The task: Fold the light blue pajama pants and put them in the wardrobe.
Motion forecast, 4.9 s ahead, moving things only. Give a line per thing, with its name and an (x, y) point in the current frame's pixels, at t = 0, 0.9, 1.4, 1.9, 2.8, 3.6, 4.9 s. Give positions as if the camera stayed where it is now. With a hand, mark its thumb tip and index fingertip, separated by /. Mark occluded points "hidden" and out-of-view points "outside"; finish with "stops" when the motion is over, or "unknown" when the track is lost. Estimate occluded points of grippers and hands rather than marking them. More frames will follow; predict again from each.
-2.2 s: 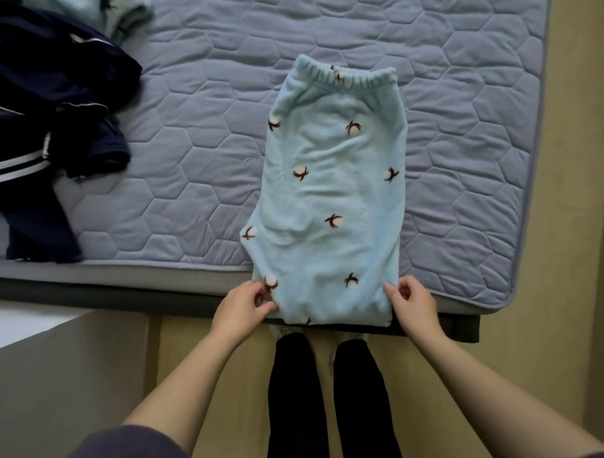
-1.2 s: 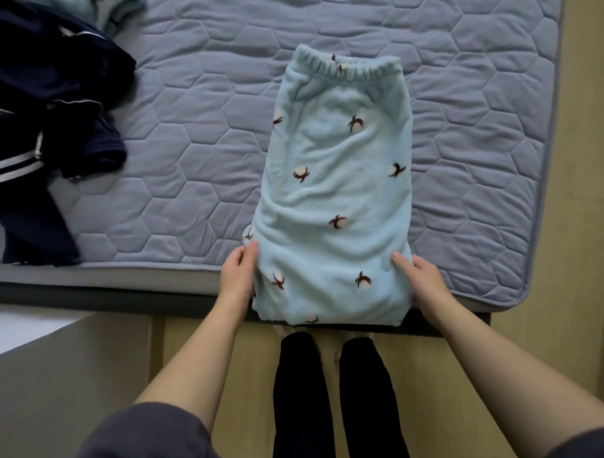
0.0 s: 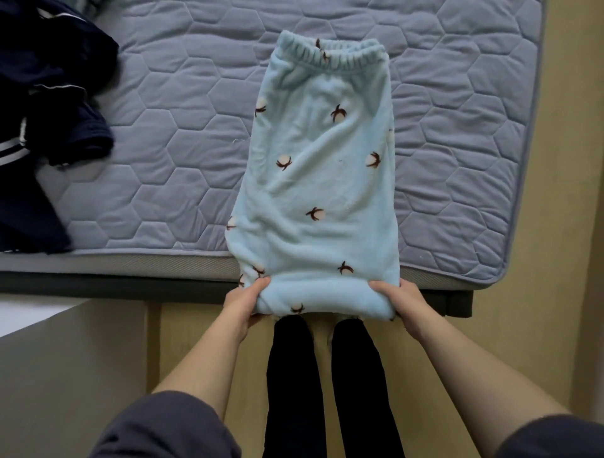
light blue patterned pajama pants: (319, 184) (340, 105) (324, 123) (327, 132) hidden hidden hidden
left hand: (270, 280)/(264, 282) (256, 29)/(266, 48) (308, 114)/(299, 75) (277, 128)/(251, 131) unknown
right hand: (368, 284)/(372, 277) (435, 42)/(406, 61) (332, 120)/(332, 84) (373, 129)/(392, 130) unknown

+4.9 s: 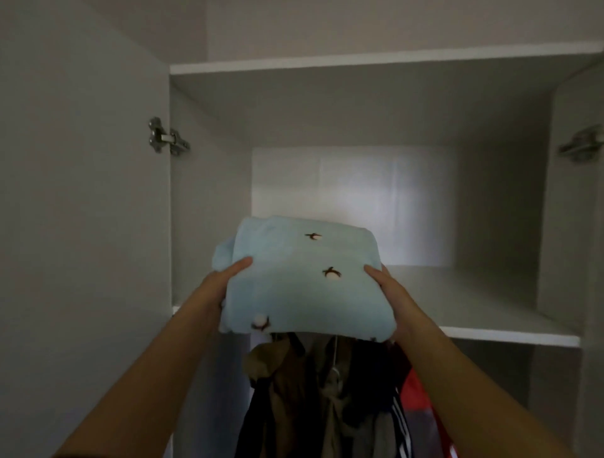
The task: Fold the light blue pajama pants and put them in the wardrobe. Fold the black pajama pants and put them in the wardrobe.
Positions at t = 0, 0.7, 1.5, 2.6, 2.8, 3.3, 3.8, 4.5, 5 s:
light blue patterned pajama pants: (304, 279) (284, 270) (278, 262) (280, 259) (279, 259) (276, 251) (267, 246) hidden hidden
left hand: (249, 258)/(249, 264) (252, 252)/(230, 232) (279, 256)/(274, 248) (272, 246)/(269, 240) (271, 245)/(268, 239) (277, 243)/(273, 243) (335, 263)/(337, 255) unknown
right hand: (361, 267)/(358, 259) (322, 256)/(335, 240) (285, 257)/(291, 253) (288, 246)/(293, 240) (288, 244)/(293, 239) (281, 248)/(287, 247) (352, 279)/(350, 257) unknown

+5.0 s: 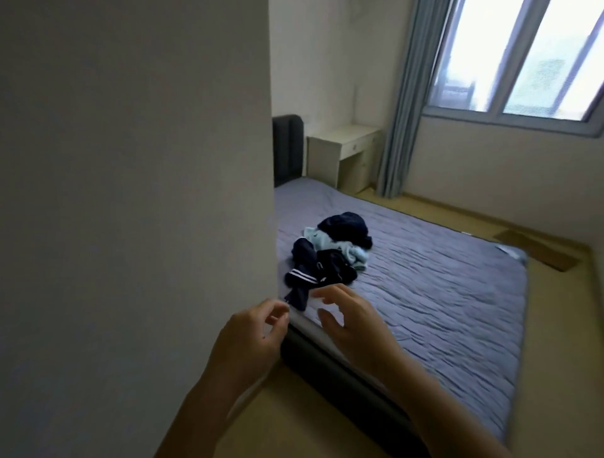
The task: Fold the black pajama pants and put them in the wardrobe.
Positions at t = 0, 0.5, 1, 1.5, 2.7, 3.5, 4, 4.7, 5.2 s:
black pajama pants with white side stripes: (315, 271) (315, 271) (315, 271) (318, 271) (388, 193) (440, 212) (450, 212) (434, 209) (434, 193)
left hand: (287, 315)/(292, 310) (361, 259)/(363, 261) (342, 264)/(344, 266) (333, 268)/(324, 265) (376, 166)/(388, 166) (398, 178)/(395, 183) (452, 209)/(450, 201) (440, 166)/(442, 173) (433, 154)/(432, 160)
right hand: (317, 309)/(307, 294) (386, 255)/(380, 252) (359, 264)/(355, 264) (343, 285)/(342, 285) (409, 185)/(404, 191) (474, 170)/(465, 178) (469, 160)/(462, 165) (457, 185)/(463, 186) (467, 207)/(463, 205)

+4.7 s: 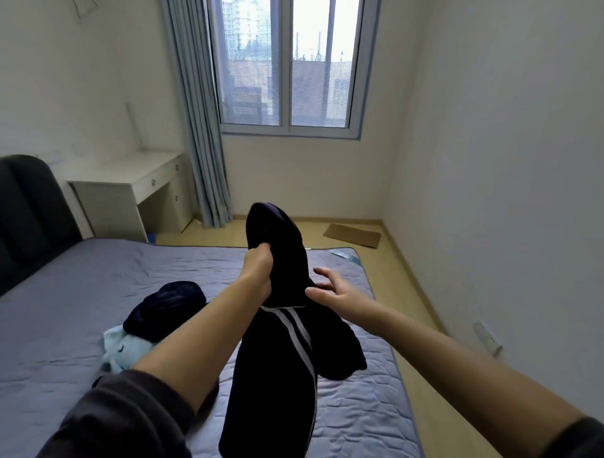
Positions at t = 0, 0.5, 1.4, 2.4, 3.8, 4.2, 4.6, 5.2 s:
black pajama pants with white side stripes: (283, 330) (274, 304) (299, 366) (290, 342) (306, 276) (297, 251) (289, 254) (296, 337)
left hand: (267, 245)/(271, 249) (248, 230)/(251, 234) (287, 277)/(296, 281) (240, 230)/(236, 227) (217, 210)/(210, 209) (221, 121)/(203, 123) (211, 129)/(199, 124) (276, 240)/(271, 244)
right hand: (305, 289)/(309, 269) (325, 301)/(319, 299) (297, 315)/(299, 282) (347, 297)/(349, 298) (379, 173)/(400, 165) (379, 122)/(390, 116) (375, 115)/(369, 108) (316, 249)/(320, 249)

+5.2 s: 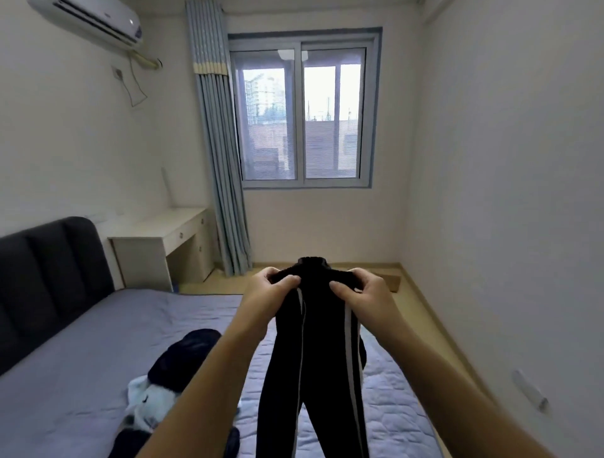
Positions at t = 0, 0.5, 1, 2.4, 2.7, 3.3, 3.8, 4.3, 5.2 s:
black pajama pants with white side stripes: (316, 364) (316, 405) (320, 405) (306, 359) (299, 355) (306, 340) (327, 336) (343, 336) (306, 277)
left hand: (296, 279)/(293, 282) (291, 330)/(312, 330) (281, 328)/(281, 315) (286, 288)/(304, 274) (278, 286)/(298, 272) (266, 287)/(274, 247) (290, 272)/(285, 250) (306, 278)/(305, 268) (260, 165)/(270, 157)
right hand: (330, 285)/(333, 285) (315, 346)/(314, 326) (337, 338)/(326, 325) (336, 313)/(316, 297) (330, 306)/(315, 289) (331, 280)/(327, 280) (338, 276)/(325, 277) (361, 278)/(352, 280) (352, 172)/(335, 168)

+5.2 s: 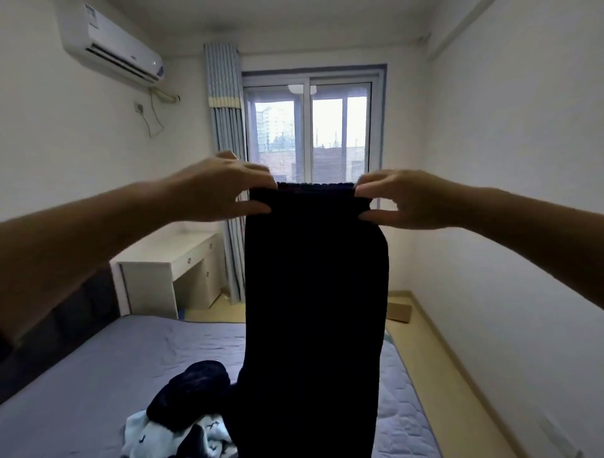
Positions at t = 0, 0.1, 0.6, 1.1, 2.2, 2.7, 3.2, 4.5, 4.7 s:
black pajama pants with white side stripes: (313, 326) (311, 307) (331, 307) (332, 285) (345, 268) (351, 260) (369, 340) outside outside
left hand: (268, 210)/(278, 201) (273, 187)/(284, 178) (289, 195)/(300, 190) (293, 156)/(295, 155) (309, 183)/(307, 197) (326, 153)/(321, 147) (336, 296)/(335, 288) outside outside
right hand: (360, 217)/(342, 213) (356, 198)/(340, 191) (364, 204)/(358, 201) (366, 169)/(366, 143) (365, 193)/(357, 196) (366, 161)/(371, 150) (380, 311)/(390, 299) outside outside

